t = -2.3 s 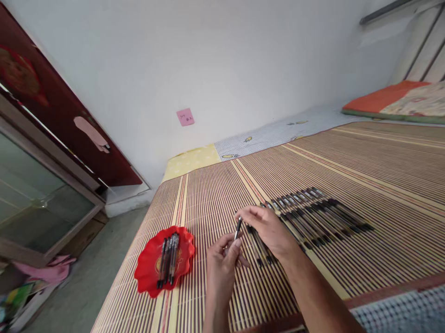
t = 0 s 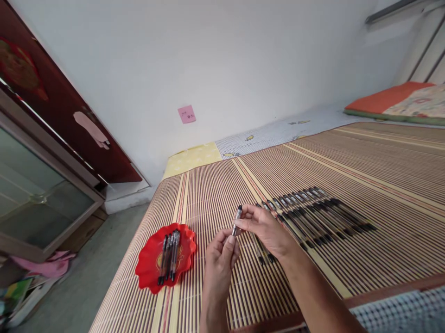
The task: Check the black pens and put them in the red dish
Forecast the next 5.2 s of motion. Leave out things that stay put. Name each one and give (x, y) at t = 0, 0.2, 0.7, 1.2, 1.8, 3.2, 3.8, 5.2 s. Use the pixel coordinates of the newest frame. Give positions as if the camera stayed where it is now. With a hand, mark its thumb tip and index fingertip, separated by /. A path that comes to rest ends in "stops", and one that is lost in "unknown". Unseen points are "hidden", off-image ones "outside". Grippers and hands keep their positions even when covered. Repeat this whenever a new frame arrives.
black pen with clear barrel: (235, 230) (235, 232) (234, 236) (235, 228) (173, 240) (178, 256) stops
clear and black pen cap: (238, 215) (238, 215) (235, 214) (239, 208) (173, 227) hidden hidden hidden
black pen with clear barrel: (257, 247) (257, 247) (257, 247) (257, 247) (257, 247) (257, 247) (257, 247) (250, 237)
left hand: (236, 235)/(237, 235) (236, 234)/(237, 238) (235, 233)/(237, 236) (237, 241)/(235, 244) (175, 252)/(176, 255) (205, 238)/(205, 238) (255, 249)/(259, 236) (254, 251)/(257, 244)
right hand: (233, 221)/(238, 219) (232, 222)/(238, 222) (231, 227)/(234, 223) (234, 219)/(237, 218) (237, 212)/(234, 215) (274, 189)/(272, 191) (275, 189)/(270, 191) (267, 191)/(264, 195)

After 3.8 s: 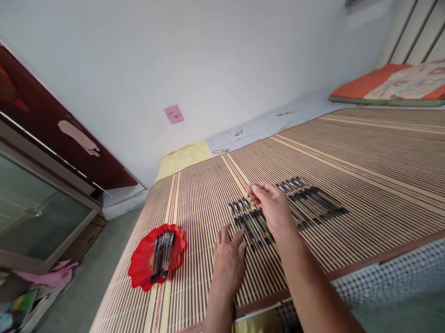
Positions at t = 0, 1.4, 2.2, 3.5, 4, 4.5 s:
black pen with clear barrel: (240, 231) (233, 231) (212, 233) (213, 230) stops
thin black ink refill: hidden hidden (230, 235) (233, 191) stops
left hand: (240, 242)/(245, 229) (239, 243)/(243, 236) (212, 242)/(212, 246) (215, 240)/(216, 238) stops
right hand: (250, 185)/(248, 187) (243, 187)/(242, 191) (237, 197)/(236, 201) (227, 197)/(232, 193) stops

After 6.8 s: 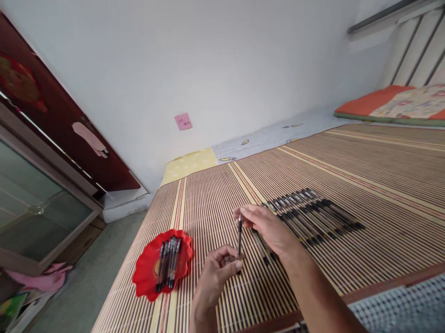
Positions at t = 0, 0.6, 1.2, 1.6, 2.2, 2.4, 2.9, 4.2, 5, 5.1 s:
black pen with clear barrel: (239, 242) (240, 246) (237, 245) (237, 247) (213, 234) (213, 235) (215, 234) (235, 232) (226, 234) (224, 234)
clear and black pen cap: (240, 217) (240, 217) (240, 217) (240, 217) (240, 217) (240, 217) (233, 235) (239, 212) (226, 214) (223, 214)
left hand: (245, 264)/(241, 259) (244, 264)/(240, 262) (243, 254)/(245, 257) (246, 259)/(241, 262) (218, 243)/(216, 248) (219, 242)/(218, 248) (220, 243)/(219, 245) (234, 249)/(235, 249) (228, 246)/(231, 248) (226, 245)/(230, 247)
right hand: (238, 211)/(234, 217) (235, 219)/(235, 223) (233, 217)/(236, 223) (232, 219)/(234, 227) (255, 218)/(244, 214) (247, 228)/(239, 228) (238, 235)/(234, 241) (233, 217)/(237, 218) (270, 192)/(273, 172) (270, 192)/(268, 175)

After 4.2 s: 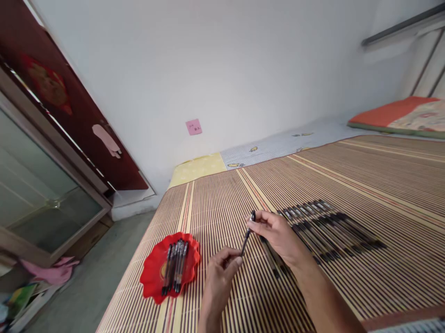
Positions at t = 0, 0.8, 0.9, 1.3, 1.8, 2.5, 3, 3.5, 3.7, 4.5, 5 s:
black pen with clear barrel: (246, 239) (237, 240) (234, 240) (236, 238) (181, 244) (181, 263) stops
clear and black pen cap: (252, 219) (238, 219) (234, 219) (238, 221) (183, 228) hidden hidden hidden hidden hidden hidden
left hand: (243, 257)/(244, 257) (237, 253)/(240, 256) (235, 252)/(239, 254) (241, 254)/(234, 257) (188, 260)/(185, 264) (176, 276)/(175, 279) (178, 276)/(177, 277) (178, 275)/(178, 278) (178, 274)/(177, 277) (259, 255)/(259, 246) (264, 255)/(265, 243)
right hand: (244, 224)/(247, 225) (285, 200)/(287, 181) (285, 200)/(282, 184) (256, 210)/(252, 209) (258, 211)/(254, 212) (258, 212)/(255, 212) (256, 212)/(252, 214) (256, 214)/(251, 216) (260, 212)/(255, 213) (321, 189)/(318, 192) (325, 189)/(322, 191)

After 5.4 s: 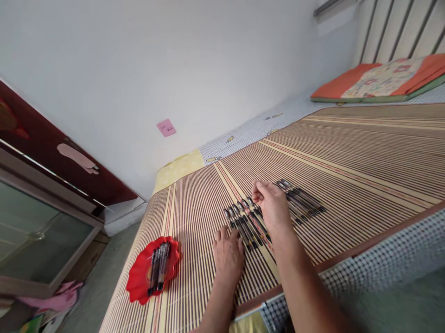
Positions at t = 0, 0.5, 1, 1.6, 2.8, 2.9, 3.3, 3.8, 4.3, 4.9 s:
black pen with clear barrel: (236, 234) (229, 231) (200, 246) (198, 244) (205, 238) (206, 238) (208, 238) (208, 239) (203, 242) (209, 244)
thin black ink refill: hidden hidden (206, 241) (204, 239) (219, 224) (223, 219) (227, 204) (222, 208) (208, 224) hidden
left hand: (238, 239)/(240, 232) (229, 239)/(230, 235) (203, 250)/(203, 248) (199, 248)/(201, 247) (211, 235)/(218, 235) (210, 235)/(217, 231) (214, 238)/(219, 230) (213, 239)/(219, 231) (208, 236)/(218, 230) (213, 239)/(224, 236)
right hand: (256, 182)/(254, 184) (243, 197)/(241, 201) (246, 220)/(243, 225) (244, 223)/(243, 227) (215, 211)/(220, 212) (223, 202)/(226, 203) (230, 194)/(231, 192) (224, 198)/(224, 195) (210, 215)/(207, 211) (209, 223)/(210, 225)

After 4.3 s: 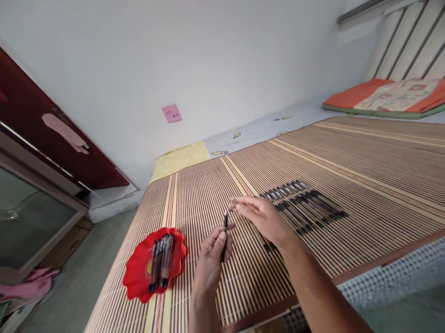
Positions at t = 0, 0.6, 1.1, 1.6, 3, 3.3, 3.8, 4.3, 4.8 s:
black pen with clear barrel: (225, 236) (232, 239) (233, 240) (235, 243) (237, 239) (232, 232) (206, 229) (207, 230) (211, 227)
clear and black pen cap: (234, 209) (234, 209) (234, 209) (234, 209) (234, 209) (233, 211) (232, 214) (227, 226) (227, 223)
left hand: (226, 230)/(235, 225) (234, 234)/(243, 231) (234, 234)/(243, 233) (235, 236)/(243, 239) (244, 238)/(239, 244) (236, 233)/(229, 241) (211, 228)/(209, 233) (211, 228)/(211, 234) (213, 230)/(212, 228)
right hand: (233, 206)/(226, 203) (231, 215)/(231, 217) (232, 213)/(232, 215) (231, 212)/(230, 216) (231, 209)/(233, 217) (231, 205)/(228, 212) (232, 223)/(226, 223) (233, 231)/(223, 231) (228, 225)/(224, 225)

